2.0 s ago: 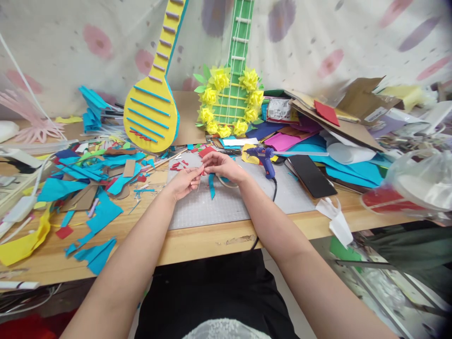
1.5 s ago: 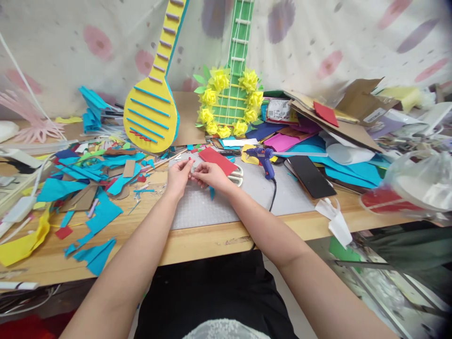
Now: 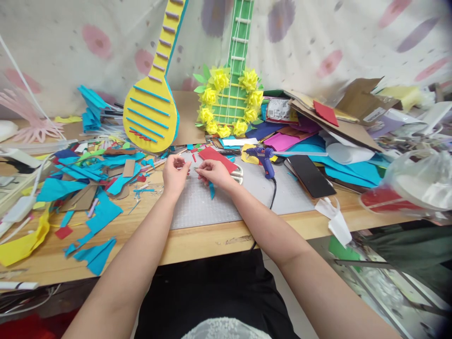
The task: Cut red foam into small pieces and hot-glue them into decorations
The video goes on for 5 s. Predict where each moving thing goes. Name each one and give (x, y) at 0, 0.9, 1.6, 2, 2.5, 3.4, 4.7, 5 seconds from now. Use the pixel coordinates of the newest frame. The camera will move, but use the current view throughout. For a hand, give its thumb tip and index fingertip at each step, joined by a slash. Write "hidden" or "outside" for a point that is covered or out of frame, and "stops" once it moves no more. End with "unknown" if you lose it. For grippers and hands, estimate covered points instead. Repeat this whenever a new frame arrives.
blue hot glue gun: (263, 156) (263, 156) (263, 156) (263, 156) (263, 156) (262, 156) (224, 156) (224, 159)
left hand: (191, 162)/(184, 160) (197, 162)/(194, 157) (203, 165)/(195, 159) (202, 164)/(195, 159) (202, 165)/(195, 160) (195, 164)/(189, 161) stops
right hand: (193, 171)/(199, 172) (199, 164)/(201, 158) (203, 163)/(204, 156) (203, 164)/(203, 156) (205, 162)/(204, 154) (257, 162)/(262, 163) (218, 159)/(222, 165) (217, 164)/(222, 172)

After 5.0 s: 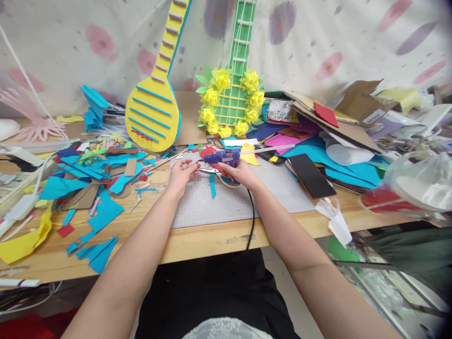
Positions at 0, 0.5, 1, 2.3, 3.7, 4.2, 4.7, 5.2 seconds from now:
blue hot glue gun: (225, 159) (226, 158) (225, 159) (232, 155) (264, 156) stops
right hand: (218, 163)/(223, 172) (218, 164)/(222, 170) (218, 164)/(221, 168) (224, 160)/(226, 165) (214, 163)/(214, 165) (202, 165)/(197, 162) (202, 169)/(197, 165) (206, 157)/(208, 157)

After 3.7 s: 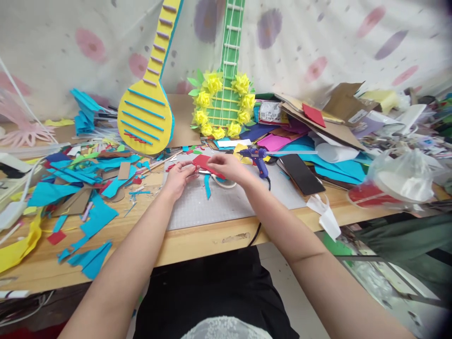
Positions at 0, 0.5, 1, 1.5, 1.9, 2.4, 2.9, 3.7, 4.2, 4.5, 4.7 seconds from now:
tiny white and red craft piece: (196, 168) (196, 166) (195, 167) (197, 164) (198, 167) (202, 167) (199, 166) (198, 168) (208, 162) (212, 159) (215, 158)
left hand: (197, 166)/(192, 162) (197, 166)/(194, 162) (194, 168)/(192, 165) (197, 167)/(194, 163) (199, 170)/(195, 164) (200, 170)/(194, 164) (199, 170)/(196, 163) (203, 172)/(195, 165) (199, 169)/(192, 161) (191, 165)/(182, 160) (188, 162)/(179, 160)
right hand: (208, 165)/(208, 167) (196, 166)/(191, 164) (197, 170)/(192, 166) (200, 159)/(202, 158) (194, 165)/(201, 158) (202, 160)/(208, 157) (198, 162)/(206, 157) (195, 167)/(201, 161) (207, 161)/(207, 158) (213, 159)/(216, 157) (215, 158)/(217, 156)

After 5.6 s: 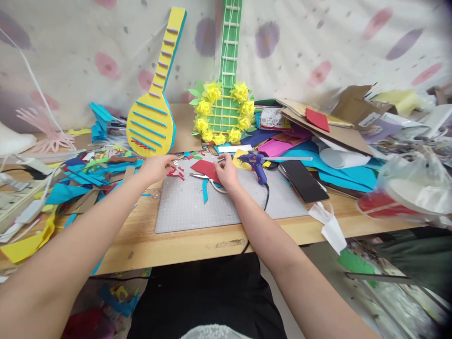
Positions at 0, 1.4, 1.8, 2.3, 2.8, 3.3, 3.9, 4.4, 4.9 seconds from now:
red foam sheet: (206, 169) (206, 169) (206, 169) (206, 169) (206, 169) (207, 169) (209, 163) (201, 171) (184, 158)
left hand: (171, 168)/(178, 160) (169, 171)/(169, 171) (169, 172)/(168, 171) (173, 164)/(175, 160) (172, 163)/(173, 164) (168, 163)/(168, 165) (178, 161)/(178, 160) (194, 169)/(191, 165) (173, 165)/(170, 162)
right hand: (215, 163)/(218, 159) (215, 164)/(215, 164) (214, 164)/(214, 164) (215, 163)/(214, 164) (219, 156)/(218, 165) (214, 169)/(218, 162) (217, 163)/(216, 159) (217, 163)/(216, 160) (221, 182)/(219, 173)

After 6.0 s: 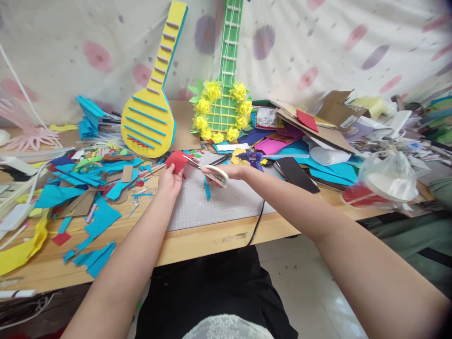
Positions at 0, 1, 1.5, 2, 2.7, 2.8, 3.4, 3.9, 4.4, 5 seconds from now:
white-handled scissors: (208, 170) (207, 172) (206, 172) (206, 172) (225, 167) (226, 167) (241, 170) stops
red foam sheet: (179, 161) (186, 160) (186, 162) (188, 164) (194, 164) stops
small red foam square: hidden hidden hidden hidden (165, 160) (170, 161) (204, 168) (208, 168) (207, 169) (203, 176)
left hand: (174, 164)/(172, 159) (174, 164)/(175, 160) (180, 165)/(180, 162) (181, 164)/(180, 162) (164, 158)/(159, 158) (169, 159)/(163, 158) (196, 162)/(194, 159) (172, 164)/(175, 165) (174, 154)/(175, 156) (194, 167)/(190, 165)

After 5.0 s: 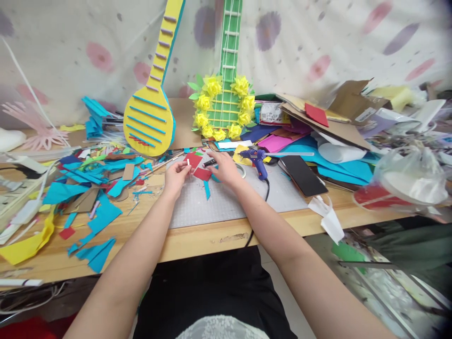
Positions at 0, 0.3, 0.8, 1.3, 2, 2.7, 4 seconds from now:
blue hot glue gun: (257, 158) (256, 155) (260, 154) (258, 153) (263, 138) (218, 162) (215, 166)
right hand: (209, 166)/(206, 154) (247, 166)/(252, 171) (252, 157)/(251, 159) (249, 156)/(249, 153) (255, 134)/(251, 143) (211, 168)/(216, 173) (208, 172)/(209, 167)

